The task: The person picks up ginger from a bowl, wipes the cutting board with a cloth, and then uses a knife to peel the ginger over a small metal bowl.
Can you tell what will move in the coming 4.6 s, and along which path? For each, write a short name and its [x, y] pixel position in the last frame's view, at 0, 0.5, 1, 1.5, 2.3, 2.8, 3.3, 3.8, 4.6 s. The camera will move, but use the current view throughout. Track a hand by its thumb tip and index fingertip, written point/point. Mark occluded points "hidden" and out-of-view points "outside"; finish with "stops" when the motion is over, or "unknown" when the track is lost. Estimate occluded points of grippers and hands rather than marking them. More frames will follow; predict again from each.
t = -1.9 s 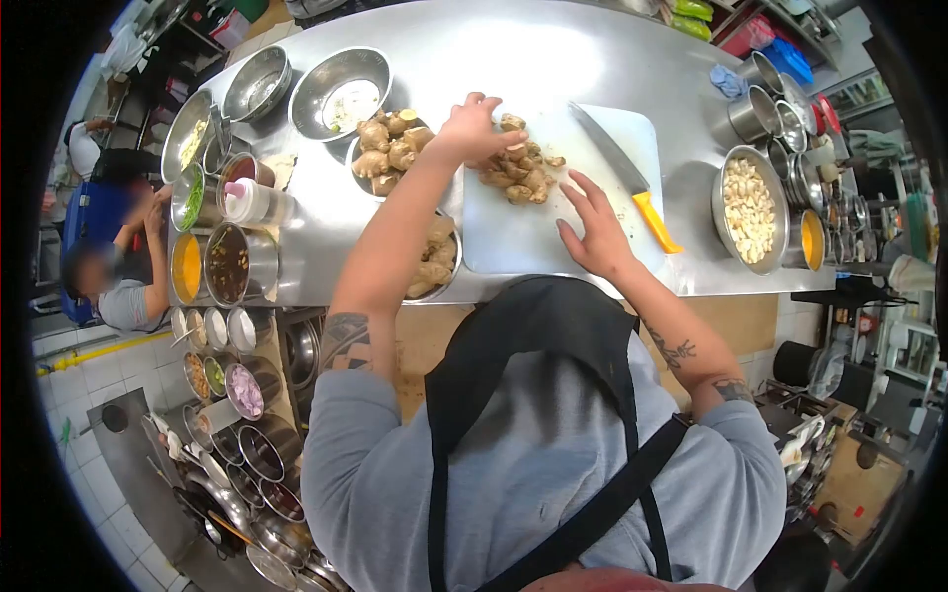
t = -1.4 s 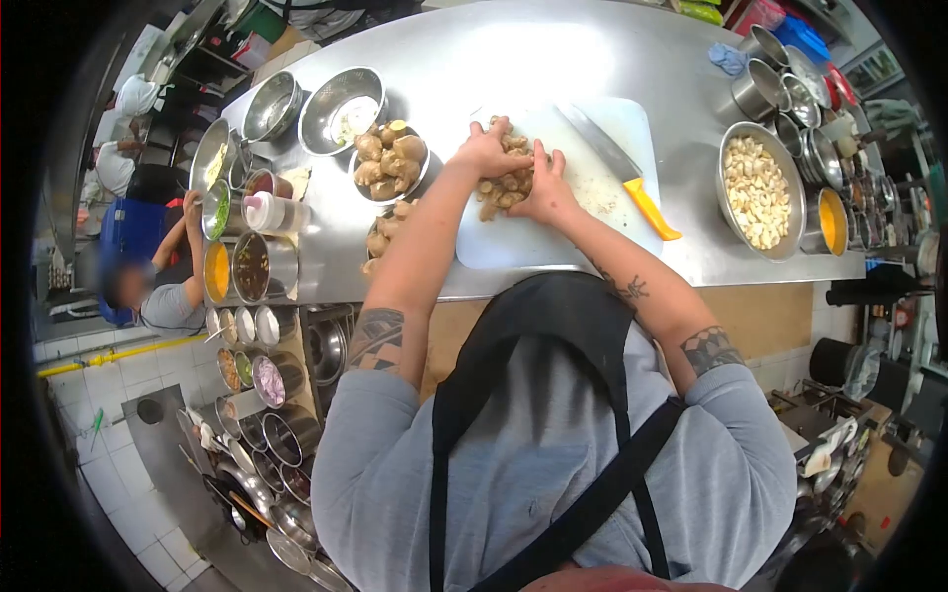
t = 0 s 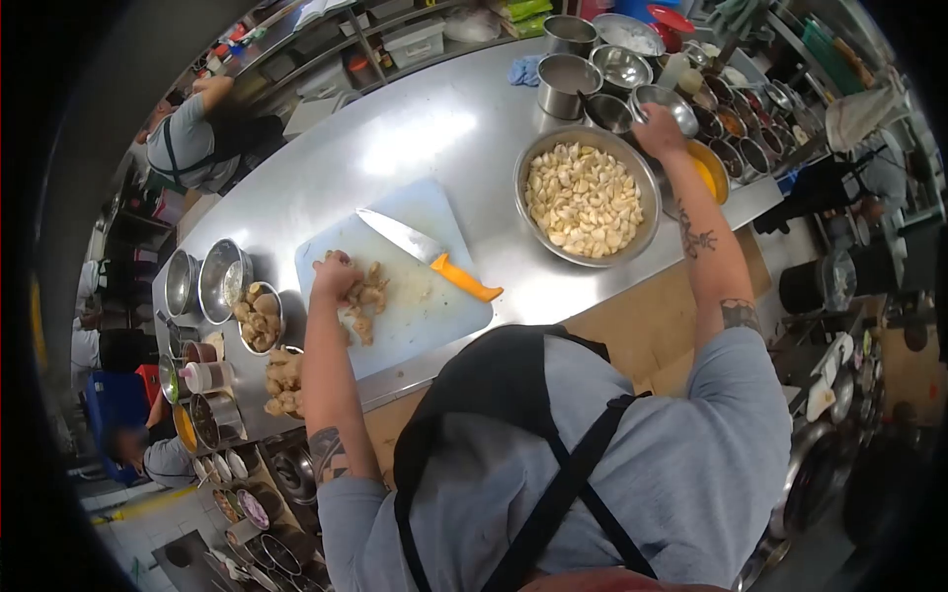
small steel bowl: [665, 110] [658, 106] [578, 85] [412, 219] [474, 164] stops
handful of ginger pieces: [353, 278] [347, 280] [311, 251] [399, 239] [467, 167] [479, 164] stops
handful of ginger pieces: [367, 297] [367, 297] [367, 297] [367, 297] [361, 279] [354, 258] [489, 161] hidden hidden
left hand: [361, 277]/[347, 260] [358, 273]/[350, 268] [327, 243]/[323, 237] [366, 238]/[350, 205] [382, 295]/[366, 273] [365, 258]/[356, 238] [496, 185]/[500, 143] [382, 332]/[331, 310] [361, 246]/[355, 247]
right hand: [634, 120]/[640, 107] [667, 128]/[682, 122] [608, 118]/[617, 107] [454, 241]/[452, 235] [463, 215]/[468, 192] [509, 281]/[508, 250] [544, 301]/[548, 273] [500, 300]/[495, 279] [529, 301]/[527, 283]

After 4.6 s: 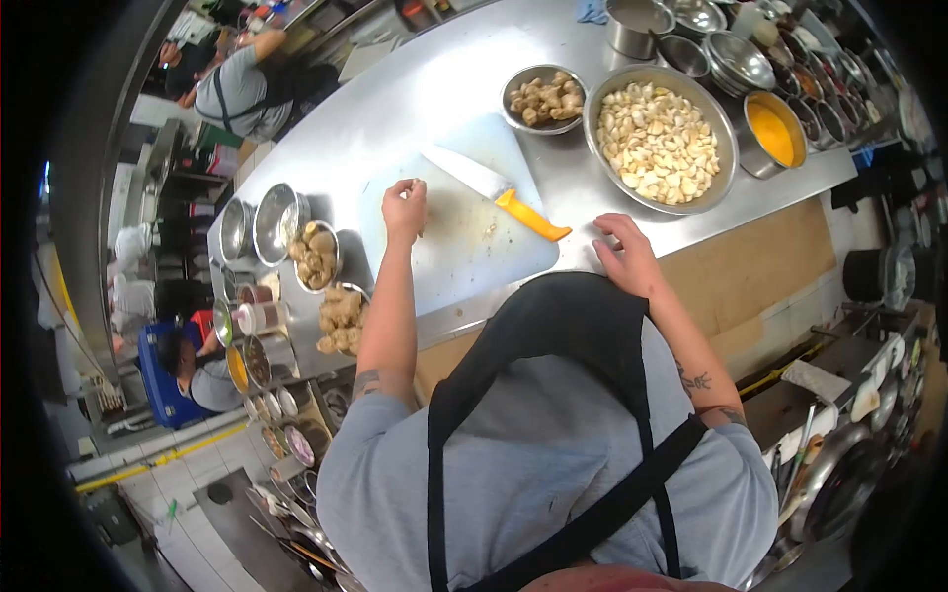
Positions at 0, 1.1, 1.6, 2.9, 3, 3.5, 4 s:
large steel bowl of garlic cloves: [661, 139] [671, 141] [742, 291] [833, 186] [831, 176] hidden hidden
small steel bowl: [544, 99] [537, 93] [566, 101] [541, 97] stops
left hand: [422, 182]/[415, 183] [537, 105]/[517, 81] [621, 167]/[613, 139] [822, 200]/[824, 195] [819, 201]/[822, 196] [825, 201]/[826, 196] [809, 236]/[801, 235]
right hand: [597, 243]/[596, 224] [687, 199]/[679, 187] [741, 356]/[739, 338] [827, 209]/[823, 209] [825, 192]/[820, 192] [809, 192]/[803, 188] [764, 269]/[761, 272]

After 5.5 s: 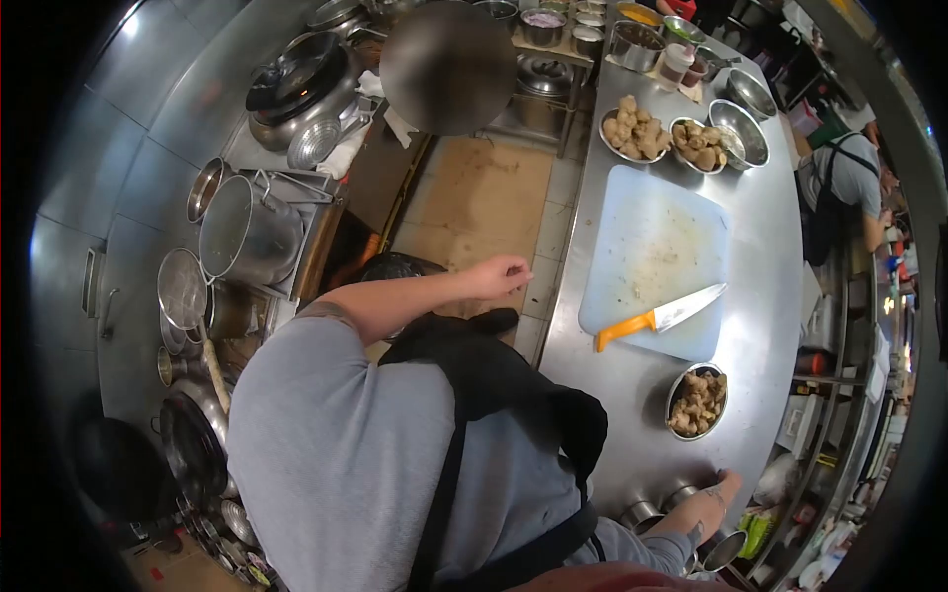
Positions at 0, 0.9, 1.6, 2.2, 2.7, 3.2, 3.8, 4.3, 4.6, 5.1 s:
chef's knife with yellow handle: [662, 317] [662, 317] [662, 317] [664, 317] [667, 322] [602, 282] [570, 267] [624, 317] [636, 326] [657, 349]
blue cloth: hidden [620, 234] [669, 249] [646, 278] [677, 233] [557, 161] [680, 166] [691, 205] stops
left hand: [532, 277]/[523, 284] [628, 245]/[633, 265] [645, 269]/[655, 282] [628, 277]/[629, 278] [642, 242]/[666, 238] [571, 173]/[581, 173] [689, 169]/[700, 164] [682, 213]/[694, 196] [675, 221]/[689, 200] [674, 211]/[691, 206]
right hand: [731, 469]/[728, 479] [617, 256]/[632, 251] [573, 306]/[588, 313] [611, 333]/[623, 336] [631, 322]/[656, 327] [581, 297]/[594, 297] [552, 286]/[572, 285] [575, 320]/[594, 332] [585, 327]/[602, 338] [620, 347]/[630, 357]

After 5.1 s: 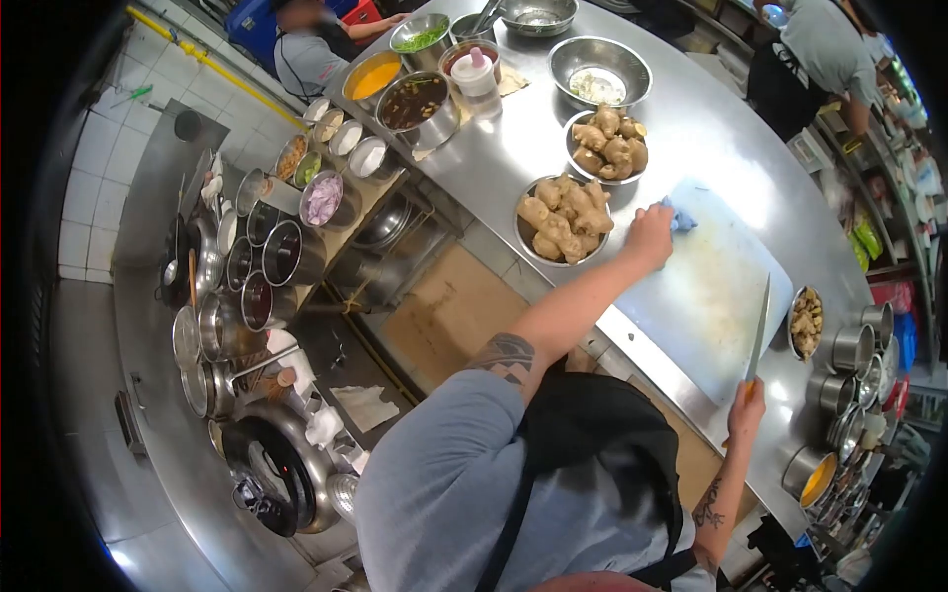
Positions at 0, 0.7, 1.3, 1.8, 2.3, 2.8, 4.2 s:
chef's knife with yellow handle: [758, 340] [750, 334] [704, 380] [704, 354] [682, 366] [670, 363] [726, 332]
blue cloth: [677, 218] [675, 255] [702, 289] [682, 251] [675, 267] [694, 328] [727, 245]
left hand: [666, 237]/[669, 211] [670, 274]/[680, 252] [710, 289]/[716, 279] [675, 282]/[686, 241] [662, 288]/[682, 267] [679, 359]/[702, 334] [717, 262]/[725, 253]
right hand: [746, 383]/[754, 375] [757, 390]/[762, 377] [739, 424]/[734, 409] [721, 398]/[721, 385] [696, 412]/[706, 385] [684, 383]/[694, 360] [723, 391]/[736, 383]

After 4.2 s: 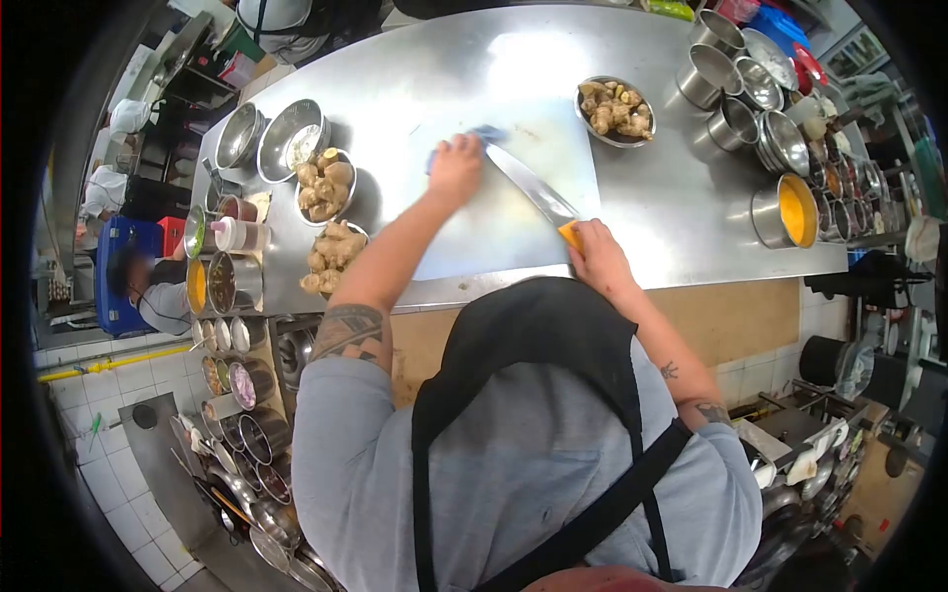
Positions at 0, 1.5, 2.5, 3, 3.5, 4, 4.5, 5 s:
blue cloth: [471, 142] [383, 177] stops
small steel bowl: [615, 112] [621, 101] [640, 61] stops
handful of ginger pieces: [615, 111] [621, 99] [641, 59] stops
large knobby ginger root: hidden [325, 281] [325, 281] [325, 281] [325, 281] [322, 272] [337, 246] [329, 283]
left hand: [470, 164]/[474, 149] [435, 238]/[428, 221] [436, 239]/[432, 227] [423, 263]/[422, 253] [423, 274]/[423, 267] [348, 259]/[329, 251] [341, 247]/[319, 234] [324, 291]/[308, 265]
right hand: [574, 249]/[577, 232] [638, 123]/[627, 126] [640, 110]/[640, 104] [630, 116]/[635, 107] [609, 102]/[608, 101] [601, 114]/[602, 104] [561, 176]/[556, 164] [565, 200]/[564, 189]

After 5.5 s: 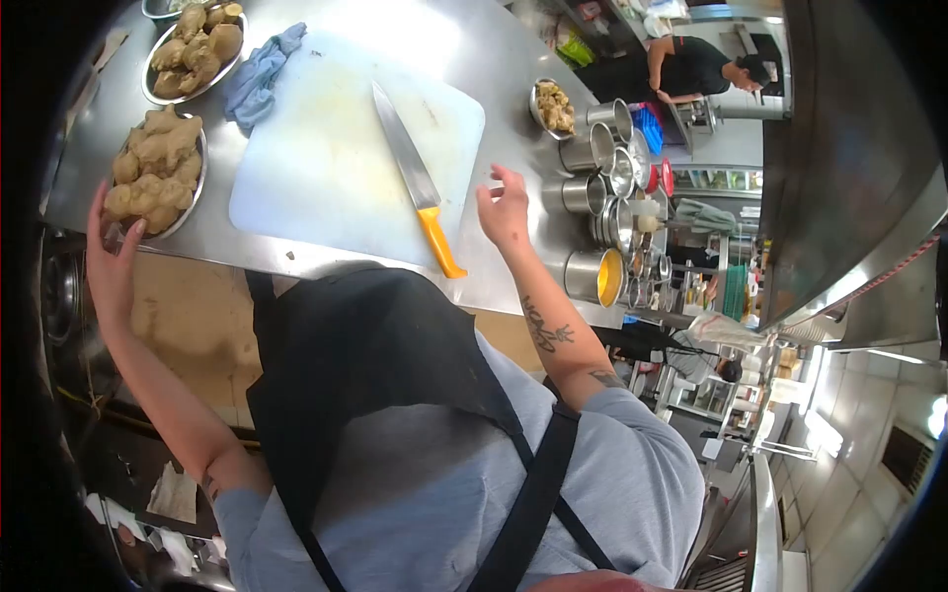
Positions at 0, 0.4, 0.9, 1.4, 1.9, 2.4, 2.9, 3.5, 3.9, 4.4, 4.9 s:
large knobby ginger root: [133, 201] [140, 200] [253, 169] [239, 122] [131, 135] [103, 136] [118, 167] [97, 187] [95, 211] [142, 190] [145, 189]
left hand: [134, 219]/[115, 185] [143, 219]/[130, 194] [262, 197]/[266, 164] [249, 166]/[222, 128] [137, 158]/[116, 125] [100, 157]/[78, 156] [126, 186]/[102, 187] [115, 209]/[93, 209] [112, 229]/[95, 227] [146, 215]/[127, 183] [155, 92]/[137, 67]
right hand: [481, 187]/[493, 165] [455, 204]/[455, 192] [453, 330]/[421, 301] [592, 428]/[576, 436] [441, 229]/[434, 217] [450, 223]/[450, 194] [532, 151]/[537, 141] [530, 149]/[540, 141] [582, 126]/[557, 130] [517, 139]/[516, 134] [438, 208]/[448, 212]

